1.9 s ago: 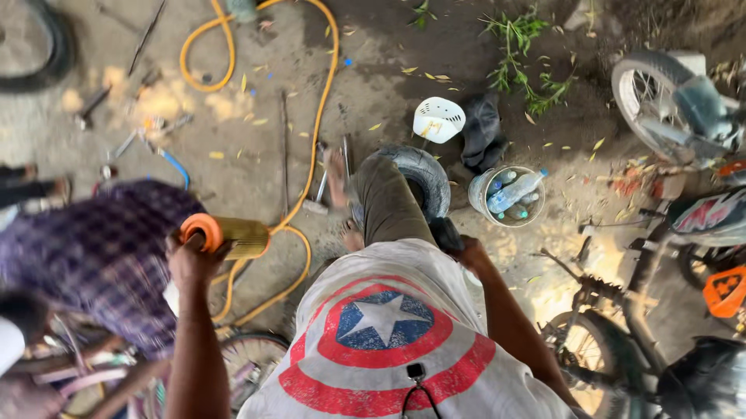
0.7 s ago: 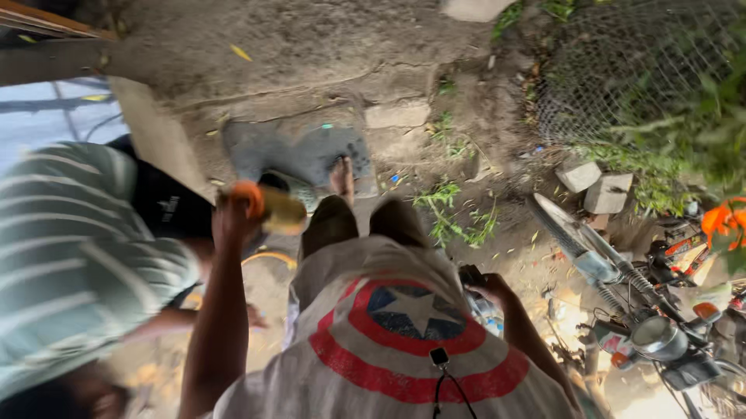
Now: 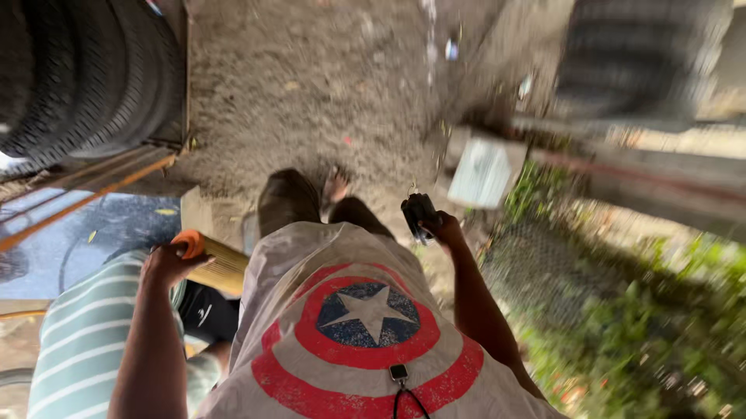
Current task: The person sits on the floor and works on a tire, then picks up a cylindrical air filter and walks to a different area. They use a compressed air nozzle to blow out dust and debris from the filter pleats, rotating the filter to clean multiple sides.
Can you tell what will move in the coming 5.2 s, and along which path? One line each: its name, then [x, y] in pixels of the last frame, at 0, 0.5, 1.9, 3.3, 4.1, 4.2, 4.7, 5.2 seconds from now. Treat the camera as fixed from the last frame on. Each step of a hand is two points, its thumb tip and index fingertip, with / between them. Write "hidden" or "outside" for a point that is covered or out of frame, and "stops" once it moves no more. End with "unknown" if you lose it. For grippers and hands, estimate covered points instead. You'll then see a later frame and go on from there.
yellow cylindrical air filter with orange ends: [217, 263] [150, 8] hidden outside outside outside outside outside
round black plastic filter cover: [418, 216] [431, 63] outside outside outside stops
left hand: [226, 256]/[201, 248] [161, 7]/[141, 11] outside outside outside outside outside outside
right hand: [408, 215]/[425, 210] outside/[434, 18] outside outside outside unknown

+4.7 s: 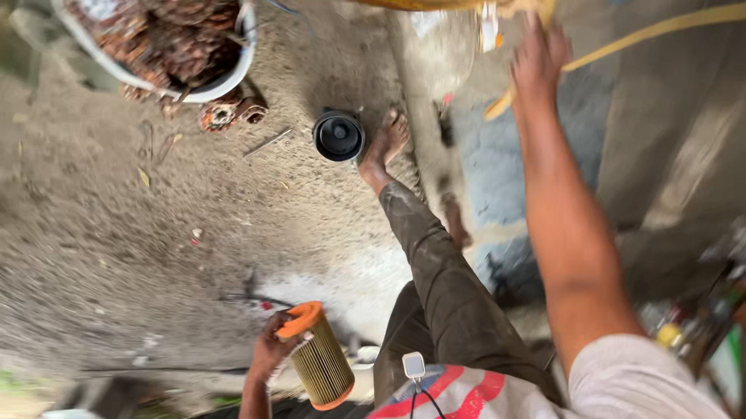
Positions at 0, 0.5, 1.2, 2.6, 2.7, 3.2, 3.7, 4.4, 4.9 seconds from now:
yellow cylindrical air filter with orange ends: [318, 357] [362, 339] [575, 401] [634, 400] outside outside [636, 415] outside outside
blue air nozzle on yellow hose: [539, 35] [614, 282] [623, 341] [634, 336] [639, 361] [649, 374] [673, 365] [583, 342] [532, 339]
left hand: [308, 332]/[295, 315] [323, 374]/[326, 346] outside/[524, 395] outside outside outside outside outside outside
right hand: [536, 19]/[532, 36] [596, 296]/[586, 283] [608, 344]/[614, 338] outside outside outside outside [585, 351]/[571, 340] [540, 345]/[533, 334]

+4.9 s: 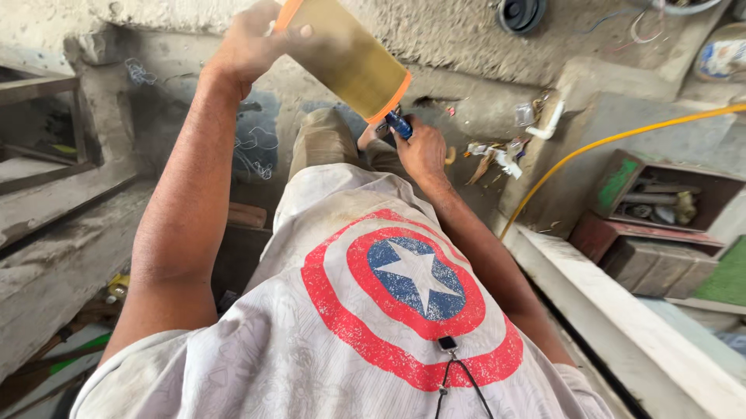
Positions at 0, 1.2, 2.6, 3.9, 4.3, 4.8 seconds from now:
yellow cylindrical air filter with orange ends: [344, 56] outside outside outside outside outside
blue air nozzle on yellow hose: [399, 123] [385, 99] [397, 113] [382, 91] [384, 94] [395, 89]
left hand: [307, 34]/[296, 22] outside outside outside outside outside
right hand: [392, 129]/[403, 126] [381, 104]/[389, 98] [393, 118]/[397, 118] [371, 90]/[377, 83] [380, 103]/[386, 96] [388, 92]/[395, 81]

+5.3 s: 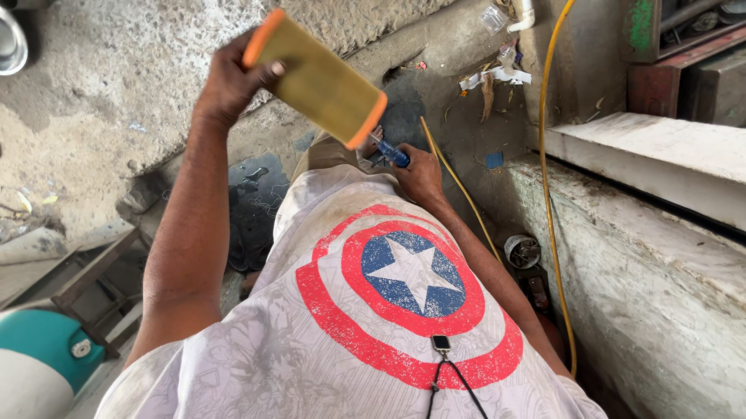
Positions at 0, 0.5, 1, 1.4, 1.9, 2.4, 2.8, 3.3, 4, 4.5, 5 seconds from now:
yellow cylindrical air filter with orange ends: [317, 79] [351, 76] [333, 42] [318, 30] [329, 61] [312, 14] [334, 68] [306, 11] [327, 60] [314, 42] [310, 16]
blue air nozzle on yellow hose: [393, 152] [402, 138] [393, 141] [387, 134] [384, 139] [393, 135] [386, 135] [386, 131] [381, 133] [375, 128] [399, 141]
left hand: [284, 73]/[270, 33] [315, 62]/[302, 22] [300, 21]/outside outside [296, 28]/[294, 4] outside [301, 56]/[304, 18] outside [286, 46]/outside [289, 10]/outside outside
right hand: [392, 161]/[396, 152] [399, 144]/[399, 130] [395, 155]/[395, 143] [387, 143]/[384, 133] [382, 148]/[380, 137] [390, 143]/[391, 137] [378, 136]/[380, 124] [380, 138]/[384, 133] [375, 136]/[377, 122] [374, 136]/[376, 125] [422, 119]/[419, 107]

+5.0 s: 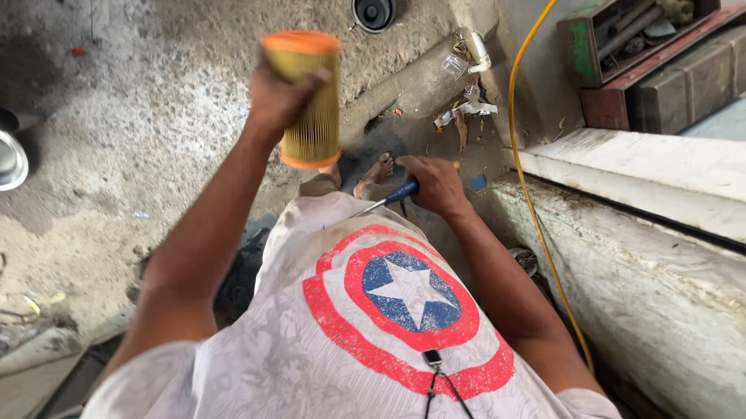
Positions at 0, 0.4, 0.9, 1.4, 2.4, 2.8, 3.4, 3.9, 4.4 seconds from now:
yellow cylindrical air filter with orange ends: [308, 102] [340, 112] [335, 116] [328, 108] [328, 97] [320, 99] stops
blue air nozzle on yellow hose: [401, 192] [434, 146] [418, 157] [412, 163] [406, 167] [412, 154] [400, 155] [398, 158] [398, 152]
left hand: [319, 73]/[274, 40] [354, 83]/[334, 48] [315, 66]/[338, 63] [312, 76]/[334, 62] [293, 63]/[331, 41] [301, 76]/[323, 43] [286, 59]/[318, 33] [301, 70]/[324, 48] [294, 65]/[319, 44]
right hand: [418, 168]/[415, 159] [411, 169]/[416, 150] [403, 170]/[401, 153] [399, 172]/[397, 155] [396, 174]/[394, 159] [401, 153]/[397, 142] [392, 160]/[390, 146] [393, 164]/[388, 145] [387, 164]/[382, 145]

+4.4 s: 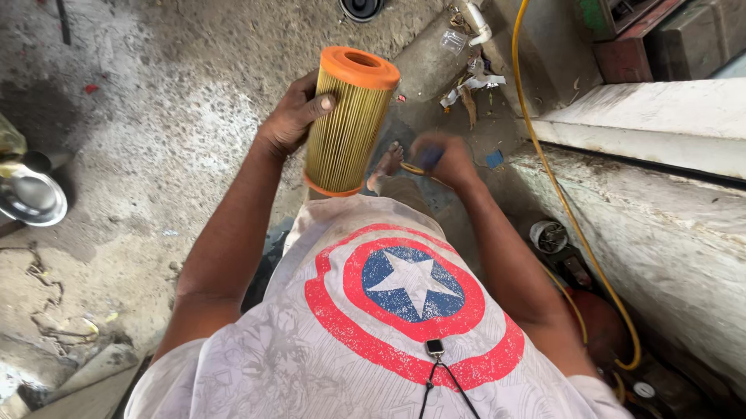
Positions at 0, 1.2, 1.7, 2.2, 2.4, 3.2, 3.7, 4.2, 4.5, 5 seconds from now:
yellow cylindrical air filter with orange ends: [349, 122] [340, 119] [347, 116] [334, 124] [321, 101] [331, 73] [344, 57] [317, 54] [312, 41] outside
blue air nozzle on yellow hose: [429, 157] [437, 137] [443, 123] [413, 137] [398, 158] [400, 153] [390, 152] [389, 158] [393, 158] [410, 115]
left hand: [326, 98]/[343, 68] [311, 96]/[340, 70] [305, 96]/[335, 64] [297, 85]/[324, 54] [277, 54]/[321, 40] outside/[354, 4] [375, 36]/outside outside outside outside
right hand: [420, 170]/[412, 152] [416, 147]/[411, 138] [425, 136]/[417, 126] [400, 148]/[400, 131] [407, 149]/[393, 142] [399, 151]/[389, 139] [400, 146]/[392, 137] [399, 153]/[392, 147] [396, 155]/[388, 147] [409, 119]/[408, 113]

